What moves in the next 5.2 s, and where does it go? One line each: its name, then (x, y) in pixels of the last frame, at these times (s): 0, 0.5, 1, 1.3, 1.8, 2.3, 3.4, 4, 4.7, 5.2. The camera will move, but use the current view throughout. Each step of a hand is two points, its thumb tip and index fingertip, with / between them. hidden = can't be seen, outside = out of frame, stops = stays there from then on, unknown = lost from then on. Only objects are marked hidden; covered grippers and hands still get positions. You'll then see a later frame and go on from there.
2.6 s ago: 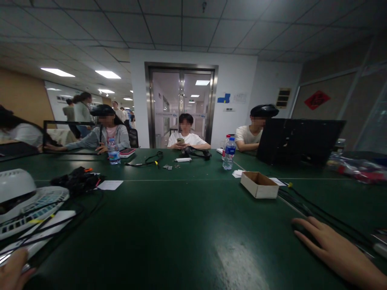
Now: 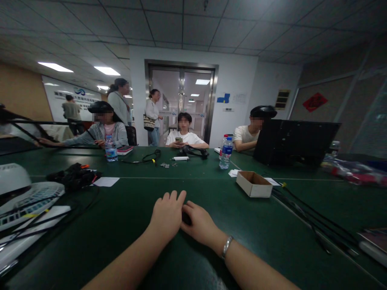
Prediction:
small black USB adapter with metal plug: (186, 217) (183, 210) (191, 215) (192, 212) (188, 199) (184, 199) stops
left hand: (179, 207)/(185, 194) (183, 214)/(183, 201) (196, 222)/(198, 217) (197, 218)/(196, 215) (179, 198)/(184, 198) (180, 198)/(181, 199) (182, 201)/(182, 195) stops
right hand: (181, 223)/(180, 216) (185, 210)/(181, 208) (195, 194)/(189, 195) (195, 192)/(190, 196) (193, 197)/(193, 191) (187, 202)/(187, 196) (187, 197)/(186, 198) (185, 198)/(185, 204) (184, 203)/(185, 198) (184, 203)/(186, 199)

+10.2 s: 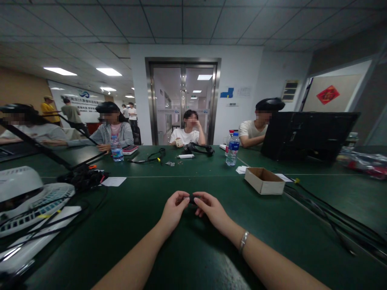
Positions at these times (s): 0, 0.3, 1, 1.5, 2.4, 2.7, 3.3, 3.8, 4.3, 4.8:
left hand: (191, 198)/(189, 196) (190, 198)/(189, 197) (191, 199)/(191, 197) (192, 197)/(189, 205) (189, 197)/(188, 206) (189, 200)/(191, 196) (189, 199)/(190, 196) (188, 197)/(188, 200) (187, 198)/(186, 194) (188, 198)/(188, 199)
right hand: (194, 199)/(192, 195) (194, 202)/(193, 196) (195, 208)/(192, 200) (196, 208)/(193, 200) (196, 209)/(192, 200) (195, 207)/(193, 198) stops

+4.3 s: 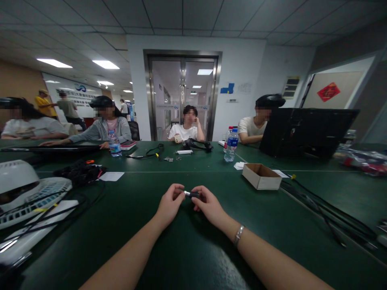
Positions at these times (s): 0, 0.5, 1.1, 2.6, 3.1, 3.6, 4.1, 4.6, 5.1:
right hand: (192, 199)/(192, 193) (192, 200)/(191, 194) (192, 195)/(195, 191) (190, 192)/(191, 188) stops

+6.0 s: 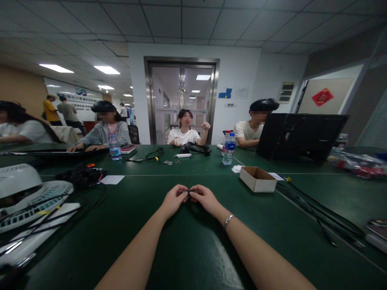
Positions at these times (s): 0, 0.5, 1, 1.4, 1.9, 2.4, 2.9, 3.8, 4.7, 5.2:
left hand: (188, 192)/(188, 190) (187, 191)/(186, 189) (186, 187)/(184, 195) (189, 194)/(188, 188) (185, 188)/(185, 186) (186, 188)/(183, 198) (186, 188)/(185, 196) (185, 190)/(185, 187) stops
right hand: (189, 193)/(189, 191) (189, 192)/(189, 190) (189, 192)/(189, 190) (189, 192)/(190, 190) (190, 192)/(190, 190) (190, 198)/(190, 191) (191, 199)/(191, 191) (190, 192)/(191, 187) (194, 184)/(193, 194) (192, 187)/(192, 193)

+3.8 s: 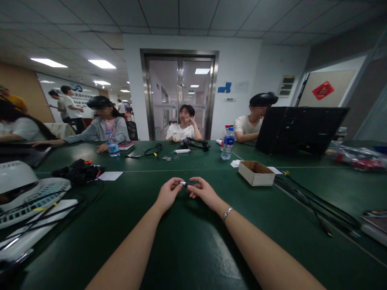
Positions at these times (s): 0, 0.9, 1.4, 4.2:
right hand: (187, 187)/(189, 182) (191, 179)/(191, 189) (190, 182)/(190, 188) unknown

